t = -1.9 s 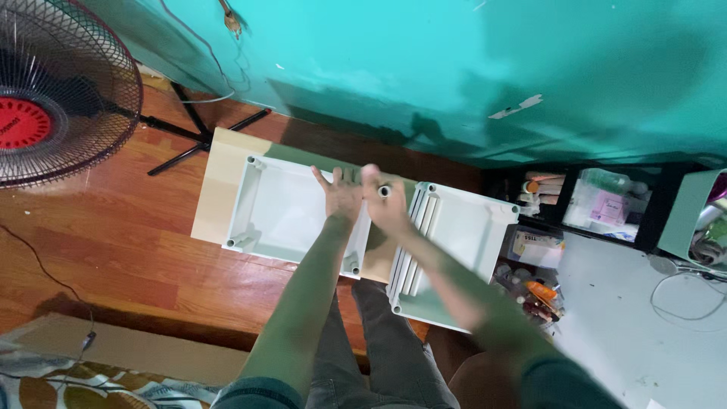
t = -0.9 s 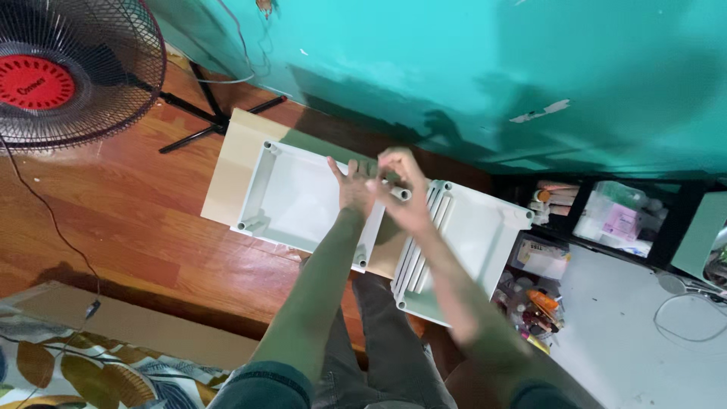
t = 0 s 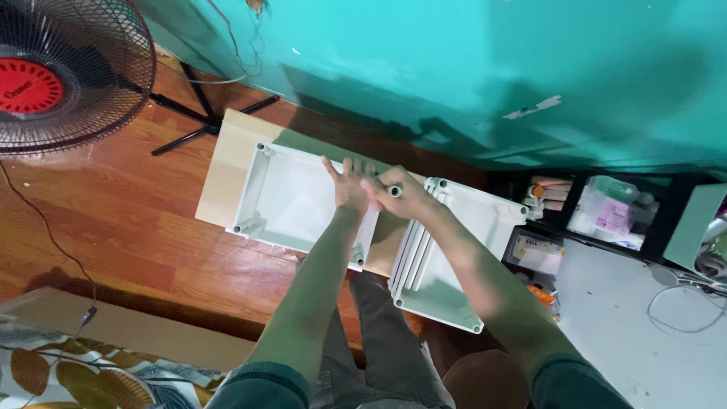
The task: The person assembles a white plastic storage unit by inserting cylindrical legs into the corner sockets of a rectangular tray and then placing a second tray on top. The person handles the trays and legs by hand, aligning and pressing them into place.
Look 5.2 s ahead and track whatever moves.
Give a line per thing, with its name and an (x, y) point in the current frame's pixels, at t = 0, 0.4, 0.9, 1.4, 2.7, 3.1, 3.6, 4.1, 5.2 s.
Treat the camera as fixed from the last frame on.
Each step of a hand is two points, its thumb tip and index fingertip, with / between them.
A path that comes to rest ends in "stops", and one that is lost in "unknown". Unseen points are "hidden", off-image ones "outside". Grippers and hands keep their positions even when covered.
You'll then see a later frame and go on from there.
white plastic tube leg: (391, 190) (396, 189) (407, 185) (389, 189) (384, 188) (388, 193) (394, 182) (394, 190) (373, 179)
left hand: (370, 192)/(364, 173) (368, 183)/(368, 172) (369, 186)/(366, 173) (361, 185)/(366, 167) (363, 183)/(365, 168) (367, 185)/(362, 173) (361, 181)/(362, 171) (363, 182)/(362, 171) (316, 265)/(322, 258)
right hand: (365, 182)/(368, 187) (380, 161)/(382, 183) (394, 163)/(390, 186) (364, 175)/(375, 193) (363, 180)/(369, 185) (362, 187)/(373, 177) (384, 155)/(382, 183) (382, 165)/(379, 185) (388, 273)/(387, 266)

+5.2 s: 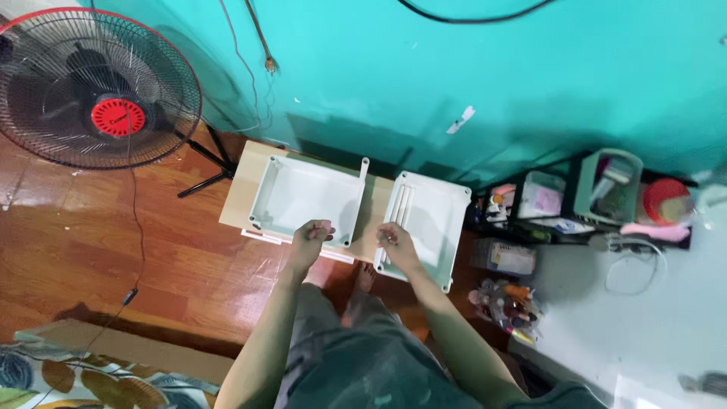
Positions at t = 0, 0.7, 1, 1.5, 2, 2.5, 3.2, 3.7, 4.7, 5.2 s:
white plastic tube leg: (406, 210) (406, 210) (406, 210) (406, 210) (407, 226) (423, 214) (337, 251) (331, 248) (302, 246) (302, 243)
left hand: (326, 228)/(330, 225) (338, 277)/(341, 280) (347, 274)/(349, 277) (380, 258)/(386, 261) (372, 256)/(381, 259) (361, 265)/(371, 264) (294, 267)/(294, 250) (268, 266)/(272, 267) (238, 271)/(244, 258) (222, 260)/(233, 254)
right hand: (379, 233)/(378, 230) (397, 283)/(394, 282) (410, 278)/(406, 278) (409, 247)/(414, 246) (407, 247)/(413, 251) (437, 246)/(438, 246) (373, 282)/(370, 282) (376, 270)/(372, 263) (334, 263)/(326, 248) (287, 253)/(285, 247)

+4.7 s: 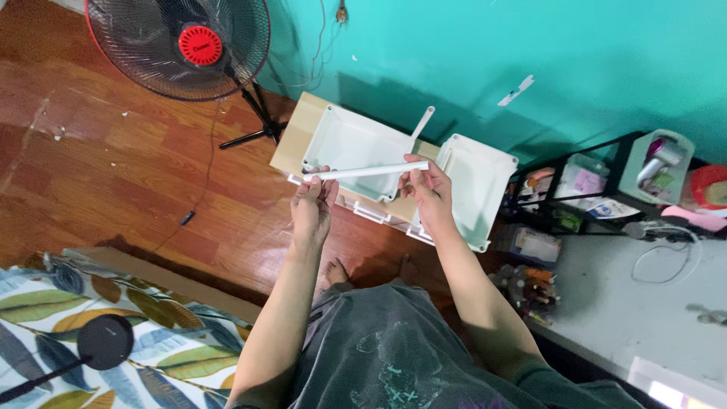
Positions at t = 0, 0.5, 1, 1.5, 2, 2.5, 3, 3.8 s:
white plastic tube leg: (366, 172) (364, 171) (364, 123) (353, 104) (333, 91) (328, 81) (323, 77) (329, 82)
left hand: (314, 177)/(317, 169) (300, 166)/(307, 164) (301, 130)/(303, 130) (320, 125)/(317, 111) (319, 121)/(320, 109) stops
right hand: (415, 170)/(406, 159) (362, 166)/(358, 162) (356, 103)/(354, 106) (337, 83)/(339, 86) (316, 72)/(322, 72) (298, 50)/(309, 63) (296, 44)/(303, 43) (301, 50)/(308, 64)

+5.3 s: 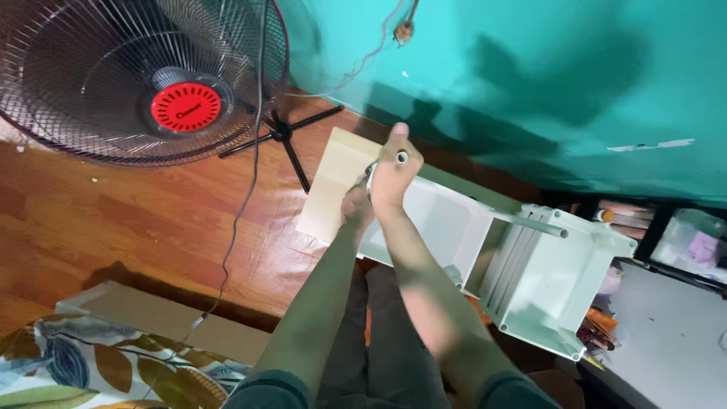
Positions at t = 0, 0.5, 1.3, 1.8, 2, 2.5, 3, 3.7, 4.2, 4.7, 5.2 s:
right hand: (398, 131)/(392, 164) (391, 129)/(387, 160) (376, 133)/(375, 148) (403, 132)/(389, 164) (359, 147)/(372, 153) (396, 132)/(386, 163) (367, 136)/(376, 160) (373, 136)/(383, 167) (361, 158)/(376, 179) (357, 158)/(365, 149) (384, 132)/(379, 160)

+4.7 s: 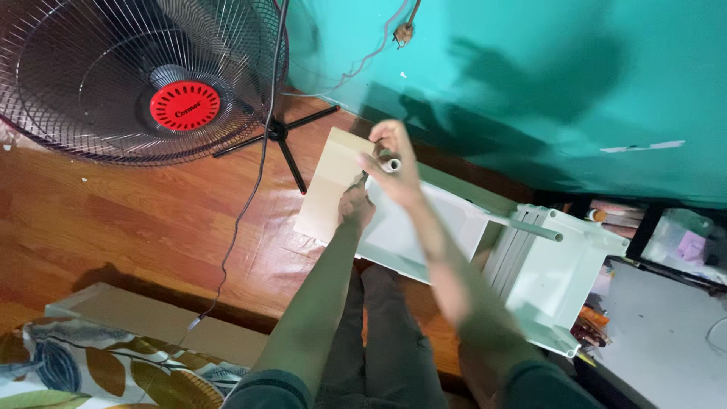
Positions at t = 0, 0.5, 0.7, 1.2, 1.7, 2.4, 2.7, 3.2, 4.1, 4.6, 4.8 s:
white plastic tube leg: (389, 166) (387, 158) (385, 169) (386, 159) (384, 159) (367, 154) stops
white plastic tube leg: hidden hidden hidden hidden hidden hidden hidden (558, 283) (543, 263) (550, 262) (568, 300)
left hand: (366, 193)/(365, 178) (365, 191)/(364, 176) (364, 192)/(363, 177) (364, 191)/(364, 176) (364, 189)/(362, 171) (365, 199)/(348, 172) (383, 230)/(387, 222) (475, 282)/(474, 277) (501, 291)/(497, 284) (487, 299)/(483, 290) (510, 315)/(506, 307)
right hand: (360, 156)/(368, 147) (387, 131)/(381, 159) (359, 167)/(371, 166) (375, 132)/(383, 159) (392, 133)/(381, 163) (416, 232)/(424, 219) (440, 257)/(437, 254) (541, 311)/(534, 309) (531, 286)/(533, 289) (539, 285)/(537, 288) (565, 313)/(564, 312)

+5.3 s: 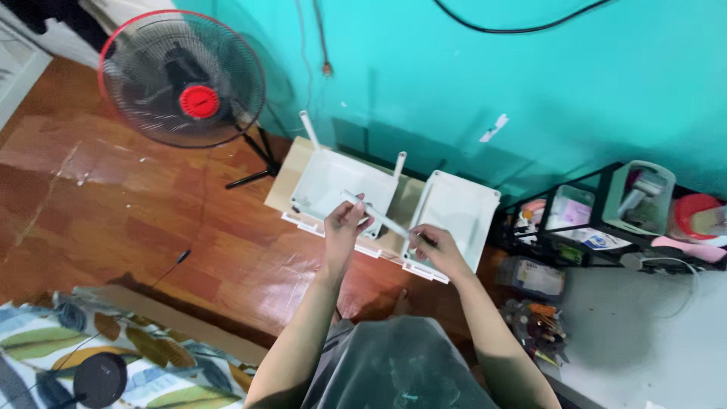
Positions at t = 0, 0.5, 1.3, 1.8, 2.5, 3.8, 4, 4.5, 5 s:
white plastic tube leg: (378, 216) (341, 218) (327, 222) (377, 243) (390, 248) (393, 234) (390, 233) (371, 220) (372, 219)
left hand: (360, 205)/(365, 201) (304, 215)/(308, 219) (292, 221)/(298, 214) (346, 232)/(348, 225) (360, 239)/(364, 231) (363, 231)/(367, 229) (363, 232)/(366, 229) stops
right hand: (412, 239)/(410, 237) (382, 216)/(382, 217) (361, 226)/(364, 220) (410, 252)/(406, 247) (424, 256)/(419, 251) (398, 234)/(401, 235) (393, 234)/(397, 235) (368, 219)/(373, 216) (359, 214)/(362, 215)

